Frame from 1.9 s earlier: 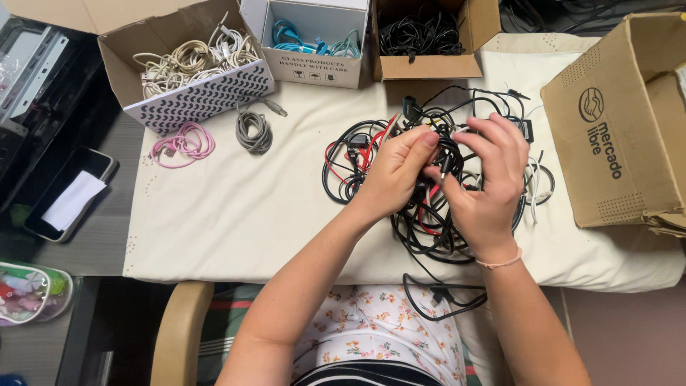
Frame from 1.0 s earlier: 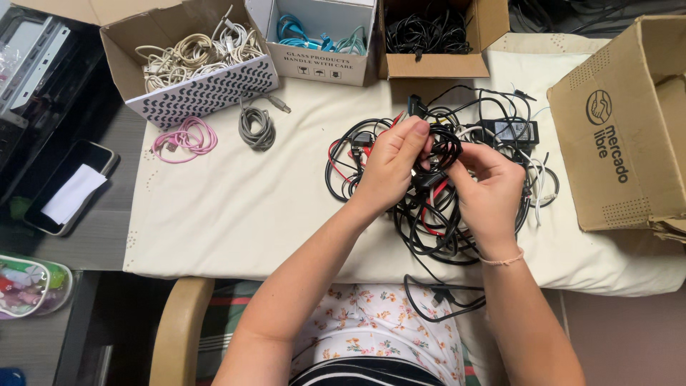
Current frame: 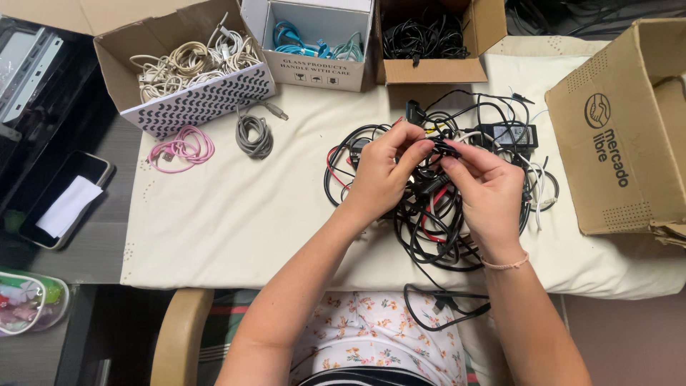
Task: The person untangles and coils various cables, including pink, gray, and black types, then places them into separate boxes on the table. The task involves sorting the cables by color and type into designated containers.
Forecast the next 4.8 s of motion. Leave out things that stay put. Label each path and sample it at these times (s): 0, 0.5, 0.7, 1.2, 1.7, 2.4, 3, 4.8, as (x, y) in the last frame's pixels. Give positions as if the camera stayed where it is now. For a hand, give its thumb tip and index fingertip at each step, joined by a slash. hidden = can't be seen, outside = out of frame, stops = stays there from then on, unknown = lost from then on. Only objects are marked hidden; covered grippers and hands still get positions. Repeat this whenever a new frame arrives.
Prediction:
thin black cable: (442, 150) (429, 72) (417, 36) (401, 43) (406, 38) hidden hidden hidden
black power cord with two-pin plug: hidden hidden hidden hidden hidden (449, 250) (456, 258) (565, 189)
left hand: (431, 139)/(426, 147) (401, 92)/(395, 80) (387, 103)/(387, 103) (380, 110)/(381, 112) (378, 111)/(379, 115) (399, 160)/(398, 155) (425, 220)/(434, 214) (434, 178)/(451, 145)
right hand: (446, 158)/(448, 141) (438, 67)/(441, 57) (433, 26)/(436, 18) (413, 45)/(413, 39) (422, 36)/(422, 36) (464, 169)/(473, 188) (476, 251)/(475, 245) outside

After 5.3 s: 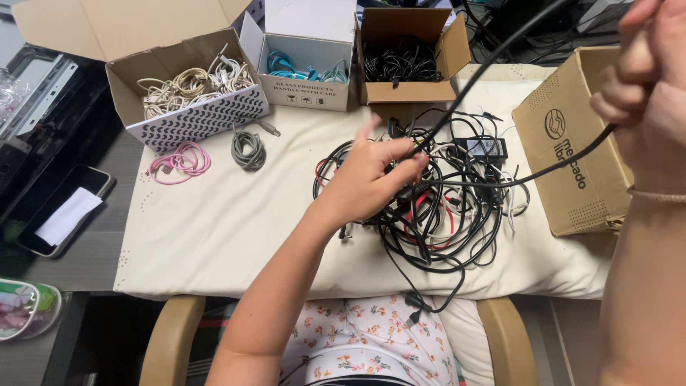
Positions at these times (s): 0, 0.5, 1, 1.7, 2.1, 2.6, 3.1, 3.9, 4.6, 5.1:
black power cord with two-pin plug: (461, 177) (373, 112) (436, 166) (407, 148) (418, 159) (437, 185) (403, 167) (445, 200) (403, 147) (460, 231)
left hand: (424, 157)/(408, 172) (321, 96)/(312, 53) (424, 162)/(423, 182) (416, 120)/(418, 117) (437, 183)/(429, 179) (420, 177)/(419, 210) (407, 144)/(414, 150) (426, 174)/(421, 216) (426, 152)/(431, 155) (454, 225)/(430, 254)
right hand: (669, 7)/(630, 30) (455, 154)/(469, 158) (480, 165)/(493, 158) (411, 189)/(410, 198) (422, 232)/(423, 240) (470, 175)/(477, 197) (409, 227)/(408, 236) (474, 176)/(458, 201) (424, 247)/(415, 254) (486, 220)/(494, 216)

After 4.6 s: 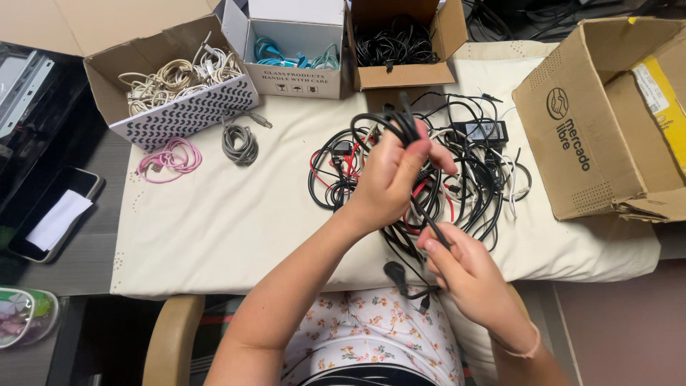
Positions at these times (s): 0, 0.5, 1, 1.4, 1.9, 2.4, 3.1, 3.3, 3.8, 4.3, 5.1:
black power cord with two-pin plug: (401, 139) (463, 227) (450, 215) (445, 195) (451, 187) (439, 188) (431, 183) (429, 187) (409, 176) (401, 171) (443, 192)
left hand: (426, 145)/(431, 147) (456, 221)/(432, 252) (425, 182)/(409, 227) (421, 170)/(420, 212) (439, 177)/(436, 188) (432, 168)/(426, 184) (433, 165)/(426, 181) (431, 171)/(423, 180) (397, 153)/(395, 163) (390, 138)/(393, 146) (426, 170)/(425, 181)
right hand: (426, 242)/(417, 249) (490, 213)/(499, 208) (462, 169)/(446, 187) (457, 209)/(449, 180) (457, 190)/(469, 170) (434, 228)/(464, 168) (418, 206)/(430, 180) (486, 220)/(460, 194) (589, 240)/(542, 219) (434, 246)/(433, 212) (464, 199)/(443, 192)

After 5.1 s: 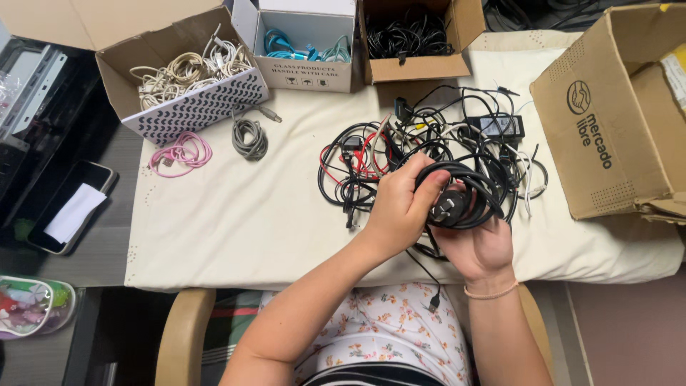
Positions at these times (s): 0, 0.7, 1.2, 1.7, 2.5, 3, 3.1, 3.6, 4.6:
black power cord with two-pin plug: (459, 195) (423, 151) (403, 78) (421, 10) (411, 17) (408, 34) (410, 37) (417, 17) (406, 38)
thick black power cord with three-pin plug: (438, 223) (438, 223) (438, 223) (438, 223) (438, 223) (438, 223) (438, 223) (438, 223) (444, 196)
left hand: (441, 172)/(440, 184) (419, 144)/(407, 153) (387, 77)/(396, 102) outside/(417, 25) (391, 41)/(388, 23) (385, 39)/(387, 42) (388, 40)/(391, 43) (396, 23)/(394, 20) (418, 220)/(395, 219)
right hand: (479, 202)/(458, 195) (435, 184)/(440, 164) (436, 109)/(447, 89) (426, 29)/(433, 35) (427, 23)/(427, 4) (418, 32)/(414, 24) (417, 32)/(412, 24) (442, 25)/(441, 1) (457, 161)/(448, 153)

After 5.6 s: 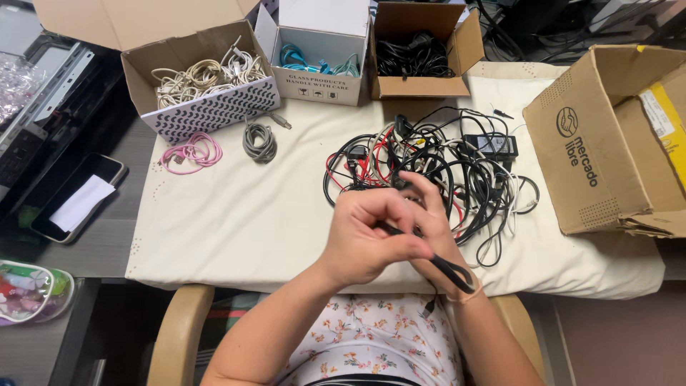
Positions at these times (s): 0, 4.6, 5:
thick black power cord with three-pin plug: (429, 247) (541, 110) (479, 121)
left hand: (430, 244)/(404, 235) (426, 80)/(406, 104) (416, 99)/(409, 124)
right hand: (397, 226)/(395, 185) outside/(672, 35) (462, 150)/(483, 152)

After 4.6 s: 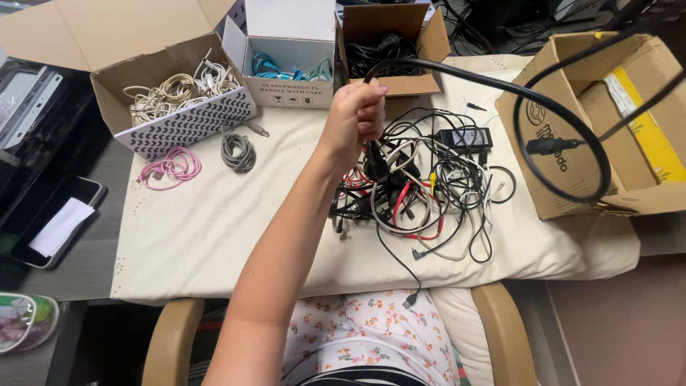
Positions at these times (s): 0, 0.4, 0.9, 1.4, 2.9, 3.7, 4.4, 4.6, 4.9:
thick black power cord with three-pin plug: (504, 102) (447, 116) (423, 107) (399, 141) (395, 174) (388, 135) (389, 104) (389, 129) (394, 170)
left hand: (386, 82)/(370, 106) (373, 103)/(370, 127) (401, 141)/(404, 159) (410, 142)/(403, 77) (390, 160)/(384, 191) (390, 83)/(405, 95) (429, 110)/(413, 107) (431, 152)/(393, 153) (422, 232)/(374, 196)
right hand: outside/(608, 25) (434, 146)/(455, 146) (457, 99)/(479, 124) (419, 163)/(423, 154) (440, 152)/(447, 151) (422, 209)/(412, 216) (410, 225)/(428, 247) (420, 227)/(443, 248) (429, 202)/(436, 212)

